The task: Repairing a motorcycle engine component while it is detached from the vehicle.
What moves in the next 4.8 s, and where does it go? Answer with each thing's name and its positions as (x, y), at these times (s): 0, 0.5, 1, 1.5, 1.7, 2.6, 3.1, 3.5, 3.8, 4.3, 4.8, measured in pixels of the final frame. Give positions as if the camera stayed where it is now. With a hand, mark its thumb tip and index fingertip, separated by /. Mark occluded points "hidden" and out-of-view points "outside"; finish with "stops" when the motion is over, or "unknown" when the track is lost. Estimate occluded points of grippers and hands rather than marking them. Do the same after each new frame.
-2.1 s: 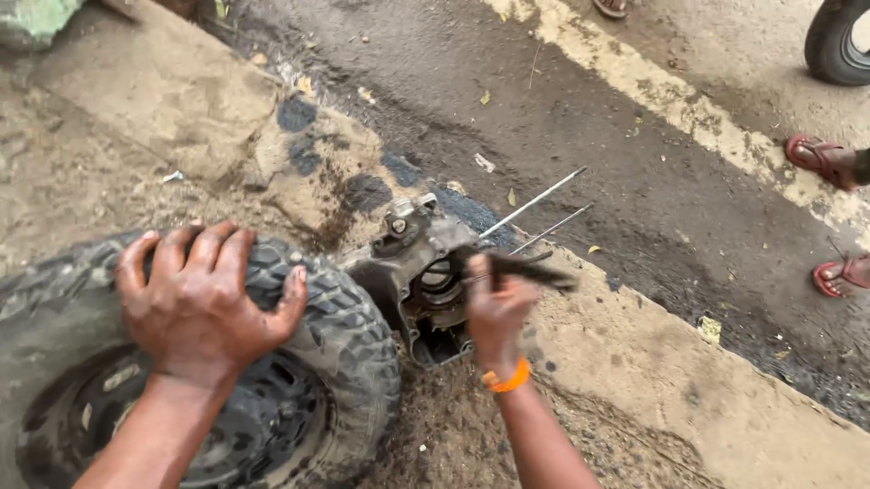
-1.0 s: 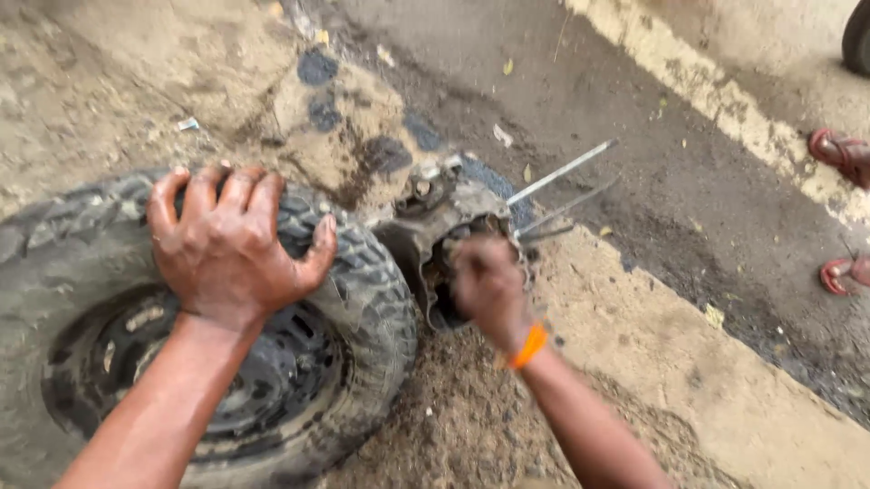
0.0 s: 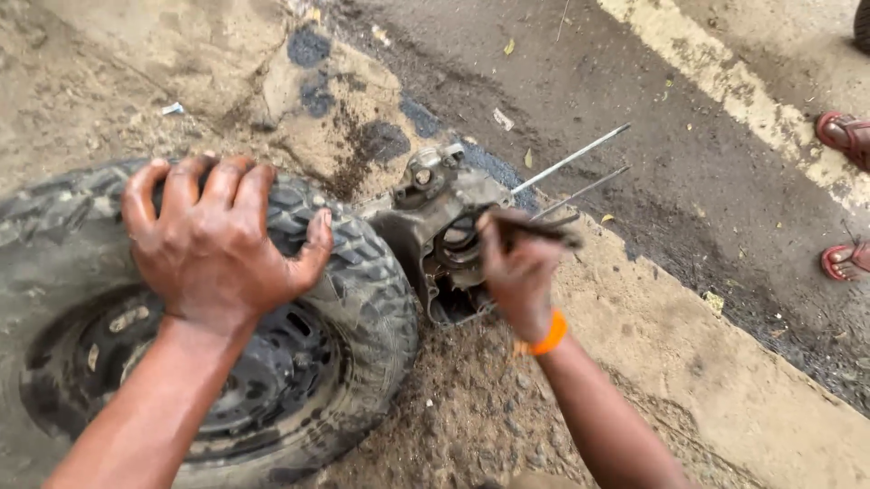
black flat-handled brush: (530, 230) (463, 255) (467, 307) (470, 276) (462, 306) (545, 310) (534, 335) (488, 353) (574, 318) (594, 298) (580, 286)
wheel with knobby tyre and black rim: (188, 350) (184, 339) (192, 344) (194, 343) (199, 350) (226, 370) (252, 384) (252, 390) (246, 384) (232, 378) (236, 373)
left hand: (317, 199)/(255, 164) (317, 203)/(257, 173) (300, 210)/(250, 181) (299, 215)/(249, 179) (299, 217)/(252, 179) (298, 226)/(251, 203) (281, 242)/(257, 207) (281, 239)/(252, 214) (272, 236)/(246, 204) (268, 229)/(243, 201) (275, 226)/(236, 198)
right hand: (476, 223)/(478, 215) (435, 258)/(436, 255) (465, 283)/(450, 280) (451, 296)/(449, 290) (453, 319)/(457, 318) (510, 310)/(510, 303) (490, 330)/(488, 327) (461, 347)/(464, 339) (533, 312)/(531, 309) (551, 287)/(543, 286) (559, 277)/(554, 271)

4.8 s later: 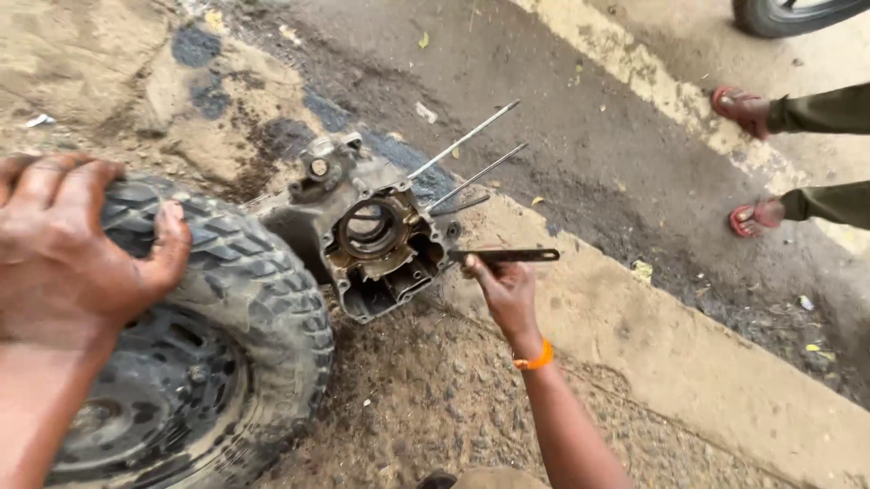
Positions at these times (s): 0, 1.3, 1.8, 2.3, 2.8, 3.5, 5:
black flat-handled brush: (503, 255) (439, 279) (480, 258) (468, 212) (540, 244) (449, 258) hidden
wheel with knobby tyre and black rim: (116, 380) (91, 378) (95, 385) (65, 402) (65, 397) (60, 393) outside
left hand: (148, 217)/(97, 190) (165, 218)/(95, 183) (173, 211)/(99, 178) (163, 207)/(95, 185) (159, 211)/(99, 182) (175, 209)/(110, 178) (157, 204)/(90, 195)
right hand: (482, 248)/(478, 244) (415, 279)/(425, 284) (450, 252)/(449, 258) (426, 206)/(420, 216) (499, 228)/(490, 228) (416, 267)/(413, 274) (423, 203)/(413, 178)

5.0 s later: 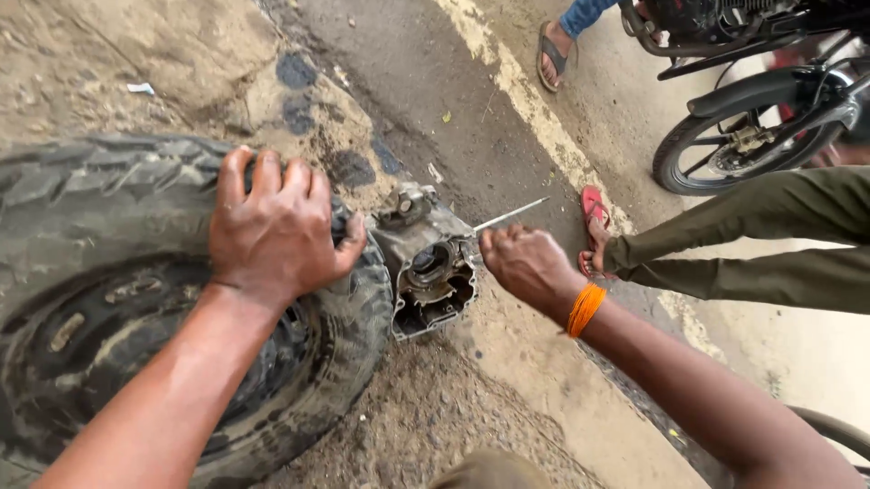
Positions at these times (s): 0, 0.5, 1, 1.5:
grey metal engine crankcase with long studs: (426, 261) (426, 261) (431, 271) (473, 369)
wheel with knobby tyre and black rim: (150, 340) (153, 332) (204, 345) outside
left hand: (358, 211)/(297, 188) (361, 209)/(299, 189) (374, 223)/(314, 193) (338, 320)/(222, 307)
right hand: (499, 253)/(491, 230) (524, 265)/(520, 259) (513, 215)/(512, 212) (570, 335)/(572, 334)

